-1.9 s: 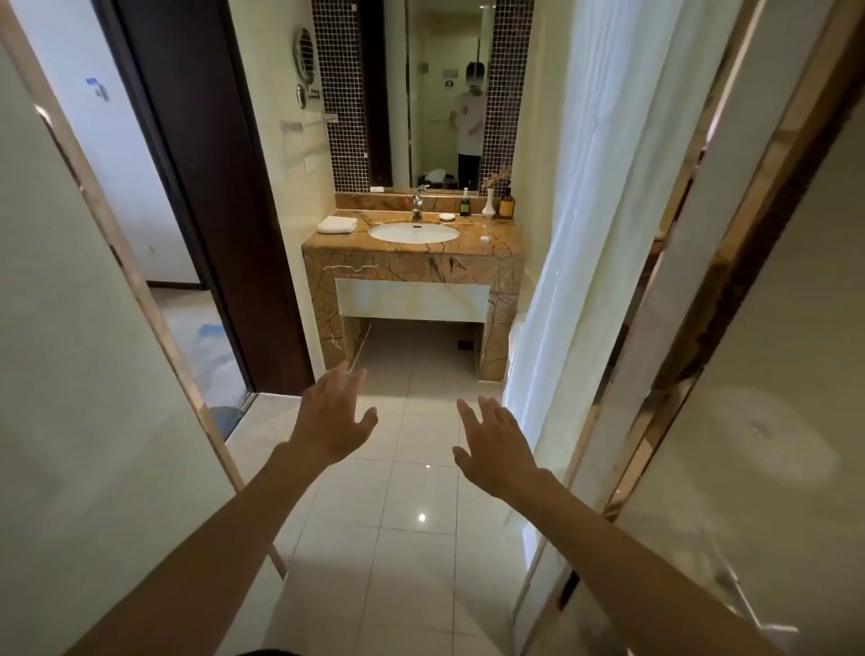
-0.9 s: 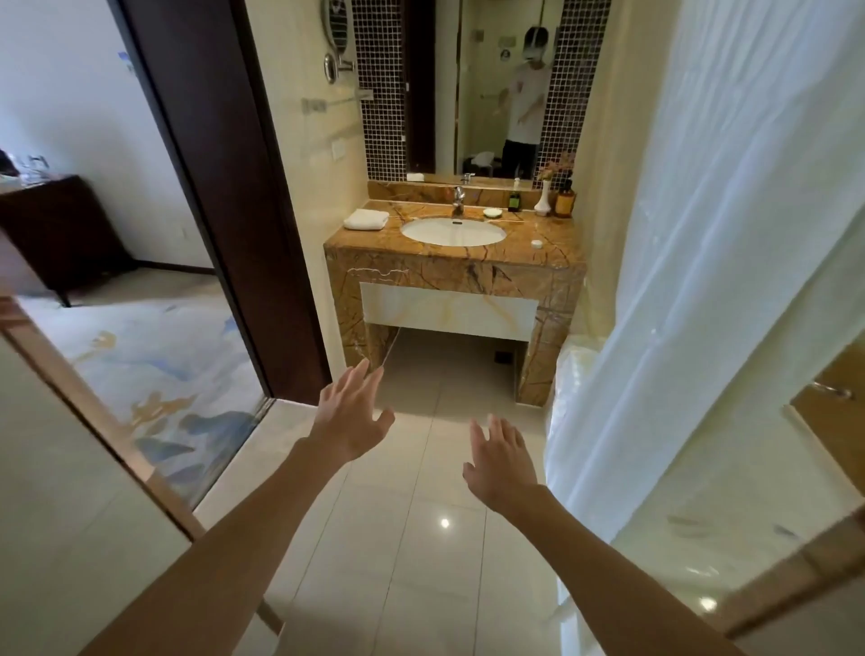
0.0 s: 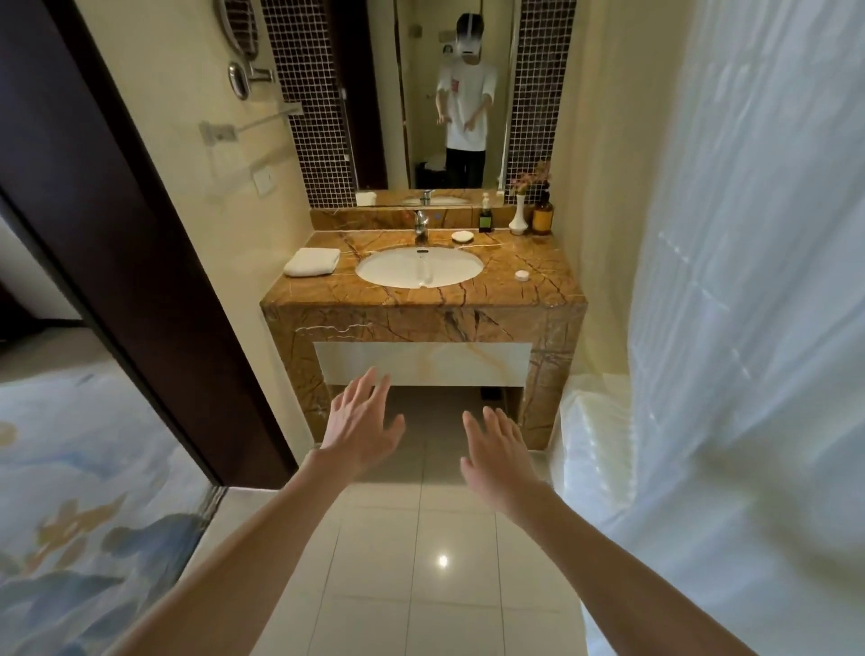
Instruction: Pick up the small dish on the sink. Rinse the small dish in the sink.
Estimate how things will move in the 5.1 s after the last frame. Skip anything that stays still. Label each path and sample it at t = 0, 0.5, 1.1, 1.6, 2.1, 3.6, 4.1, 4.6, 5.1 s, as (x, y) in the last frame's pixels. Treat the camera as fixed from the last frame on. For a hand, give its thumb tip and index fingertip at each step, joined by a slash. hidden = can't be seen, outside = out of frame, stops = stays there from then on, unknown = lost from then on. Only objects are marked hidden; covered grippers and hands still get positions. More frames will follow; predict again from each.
left hand: (403, 410)/(388, 368) (389, 352)/(377, 323) (402, 290)/(395, 266) (426, 250)/(420, 231) (430, 235)/(426, 221) (453, 229)/(450, 227) (455, 238)/(458, 241) (452, 244)/(453, 241) (448, 242)/(451, 240)
right hand: (459, 453)/(466, 405) (429, 386)/(432, 352) (436, 316)/(442, 292) (452, 270)/(454, 253) (452, 249)/(455, 235) (473, 230)/(472, 224) (474, 230)/(474, 236) (474, 237)/(472, 237) (465, 235)/(464, 239)

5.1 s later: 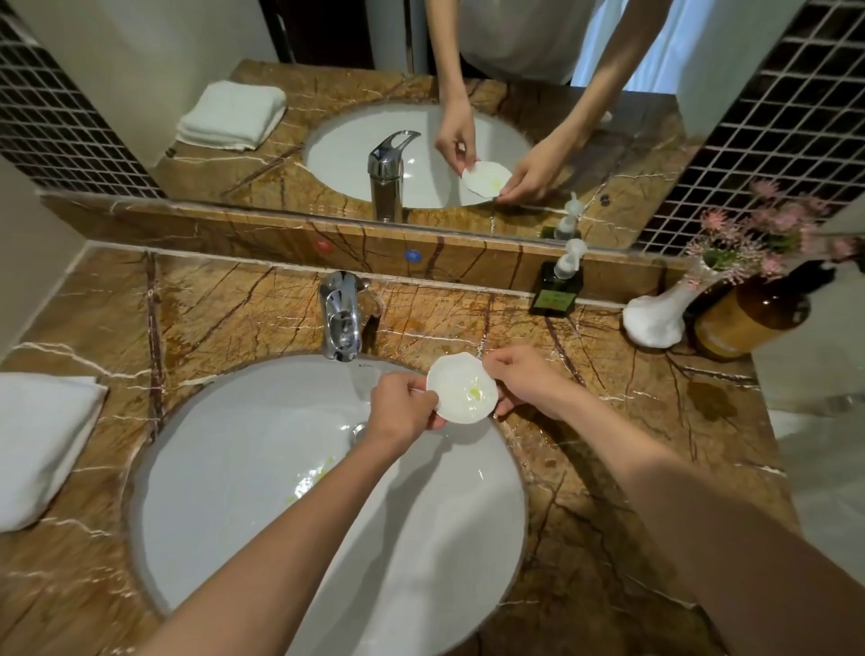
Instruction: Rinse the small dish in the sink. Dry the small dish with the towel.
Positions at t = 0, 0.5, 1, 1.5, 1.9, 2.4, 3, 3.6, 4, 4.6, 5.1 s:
small white dish: (461, 388) (453, 409) (428, 441) (394, 469) (344, 454) (185, 430) (90, 437) (136, 380) (106, 391) (78, 406) (77, 407)
folded white towel: (41, 444) (41, 444) (41, 444) (41, 444) (41, 444) (41, 444) (41, 444) (7, 443) outside outside outside
left hand: (426, 401)/(436, 396) (410, 415)/(426, 415) (313, 452)/(314, 431) (243, 482)/(242, 450) (187, 467)/(188, 439) (163, 459)/(168, 457) (68, 467)/(72, 455) (71, 412)/(53, 402) (32, 415)/(41, 389) (44, 436)/(54, 409) (32, 444)/(47, 414)
right hand: (483, 362)/(478, 381) (479, 389)/(489, 408) (460, 415)/(463, 444) (415, 457)/(404, 449) (383, 461)/(362, 483) (217, 438)/(217, 438) (94, 406)/(90, 422) (164, 385)/(153, 387) (129, 389)/(108, 400) (92, 409)/(96, 417) (92, 413)/(74, 422)

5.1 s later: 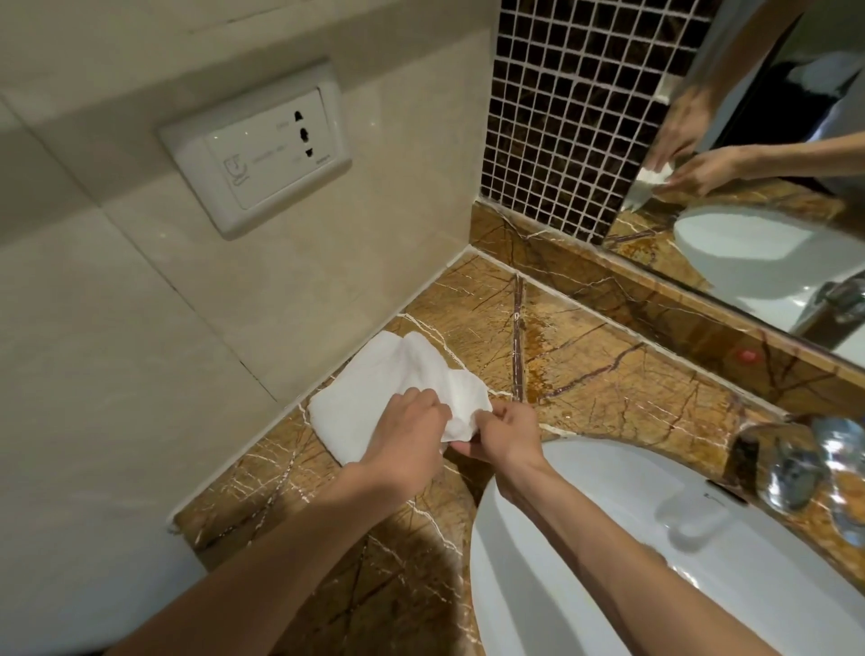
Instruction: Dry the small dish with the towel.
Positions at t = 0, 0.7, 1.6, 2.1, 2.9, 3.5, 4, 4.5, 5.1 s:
small white dish: (464, 406) (454, 431) (451, 433) (453, 434) (463, 427) (465, 418) (461, 419) (464, 419) (489, 413)
left hand: (440, 429)/(452, 405) (425, 416)/(441, 394) (427, 431)/(452, 423) (413, 437)/(438, 407) (416, 462)/(442, 443) (444, 442)/(451, 417) (444, 454)/(447, 441) (439, 446)/(451, 427) (439, 398)/(427, 390)
right hand: (475, 419)/(463, 421) (467, 442)/(456, 440) (463, 405)/(435, 424) (468, 433)/(462, 434) (479, 413)/(462, 418) (472, 423)/(468, 406) (465, 422)/(458, 406) (472, 421)/(472, 403) (519, 379)/(489, 376)

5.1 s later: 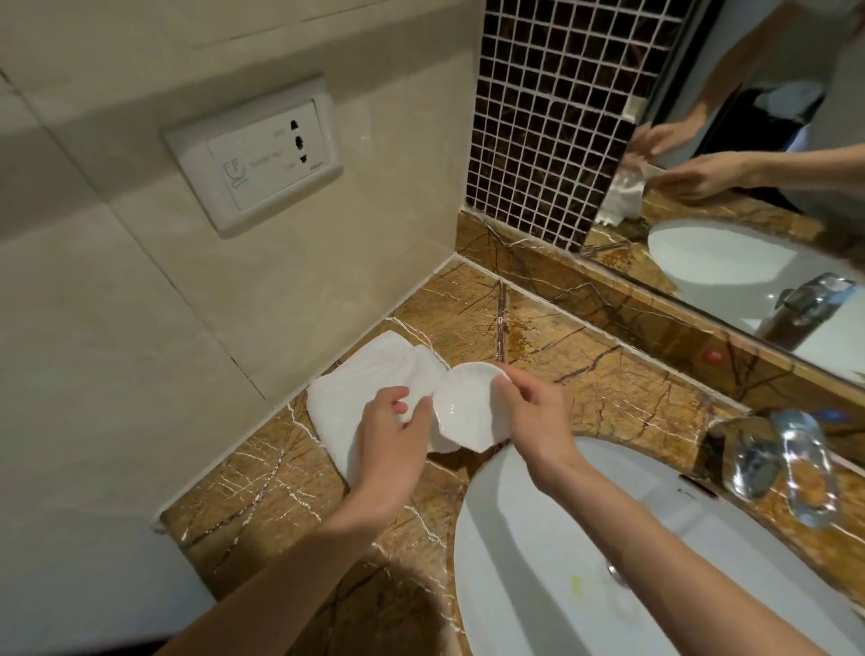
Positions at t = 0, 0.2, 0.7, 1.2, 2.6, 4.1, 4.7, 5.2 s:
small white dish: (472, 406) (440, 407) (378, 413) (370, 419) (352, 403) (364, 432) stops
folded white towel: (370, 394) (370, 394) (370, 394) (372, 405) (374, 433) (383, 408) stops
left hand: (425, 393)/(413, 386) (411, 380)/(421, 413) (354, 404)/(365, 401) (360, 413)/(362, 408) (341, 414)/(346, 403) (342, 440)/(333, 417) stops
right hand: (500, 374)/(471, 370) (456, 383)/(440, 376) (401, 407)/(401, 387) (415, 377)/(410, 387) (414, 391)/(402, 394) (395, 470)/(370, 426) (380, 474)/(344, 411) (404, 463)/(376, 432)

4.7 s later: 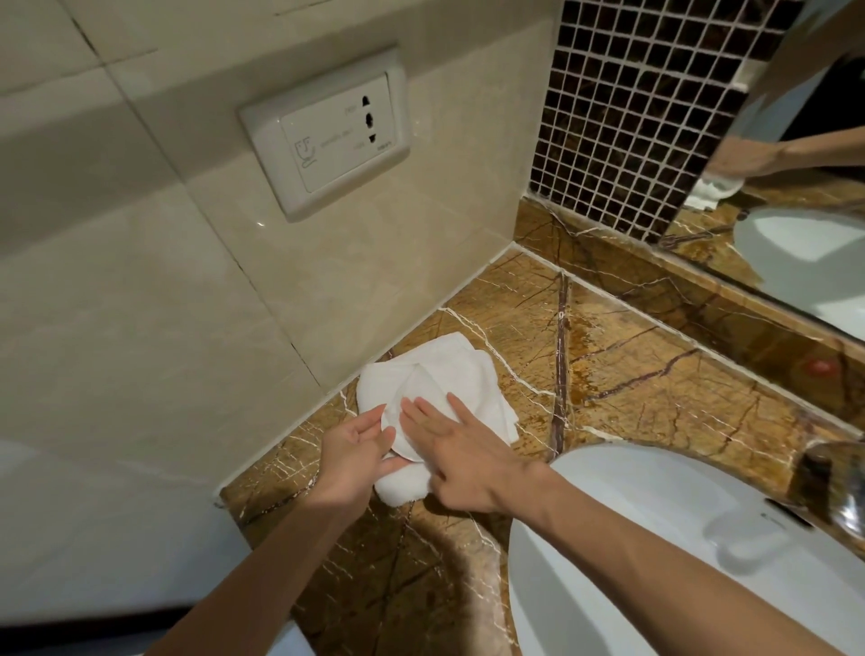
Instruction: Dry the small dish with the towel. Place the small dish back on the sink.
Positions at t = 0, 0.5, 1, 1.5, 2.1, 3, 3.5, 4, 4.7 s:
small white dish: (412, 429) (414, 430) (415, 430) (404, 411) (498, 431) outside outside outside outside
left hand: (392, 432)/(384, 409) (393, 435)/(384, 413) (394, 436)/(390, 414) (382, 429)/(372, 404) (460, 410)/(491, 392) outside outside outside outside
right hand: (433, 470)/(398, 403) (458, 461)/(430, 426) (451, 454)/(425, 414) (480, 388)/(465, 376) (536, 410)/(516, 392) outside outside outside outside

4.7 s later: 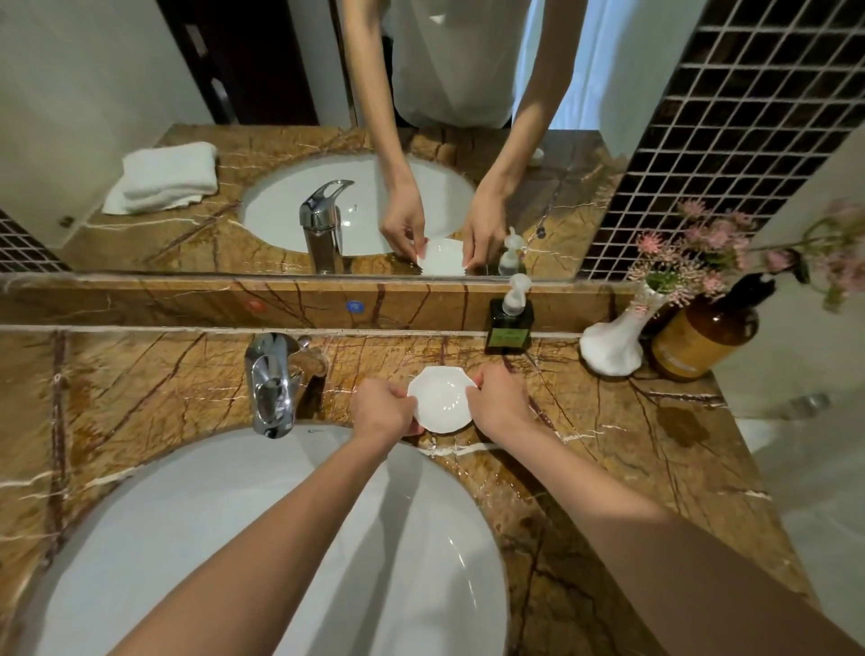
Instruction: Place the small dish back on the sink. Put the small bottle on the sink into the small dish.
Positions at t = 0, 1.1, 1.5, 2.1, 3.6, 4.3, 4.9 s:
small round white jar: hidden outside outside outside (607, 639) (460, 424) (432, 395)
small round white lid: hidden hidden hidden hidden outside (400, 477) (408, 451)
left hand: (408, 406)/(416, 407) (538, 566)/(529, 514) outside outside outside/(519, 626) (407, 493)/(398, 442) (414, 464)/(405, 412)
right hand: (477, 385)/(474, 386) (584, 559)/(586, 493) outside outside outside/(595, 619) (453, 440)/(456, 390) (432, 416)/(426, 373)

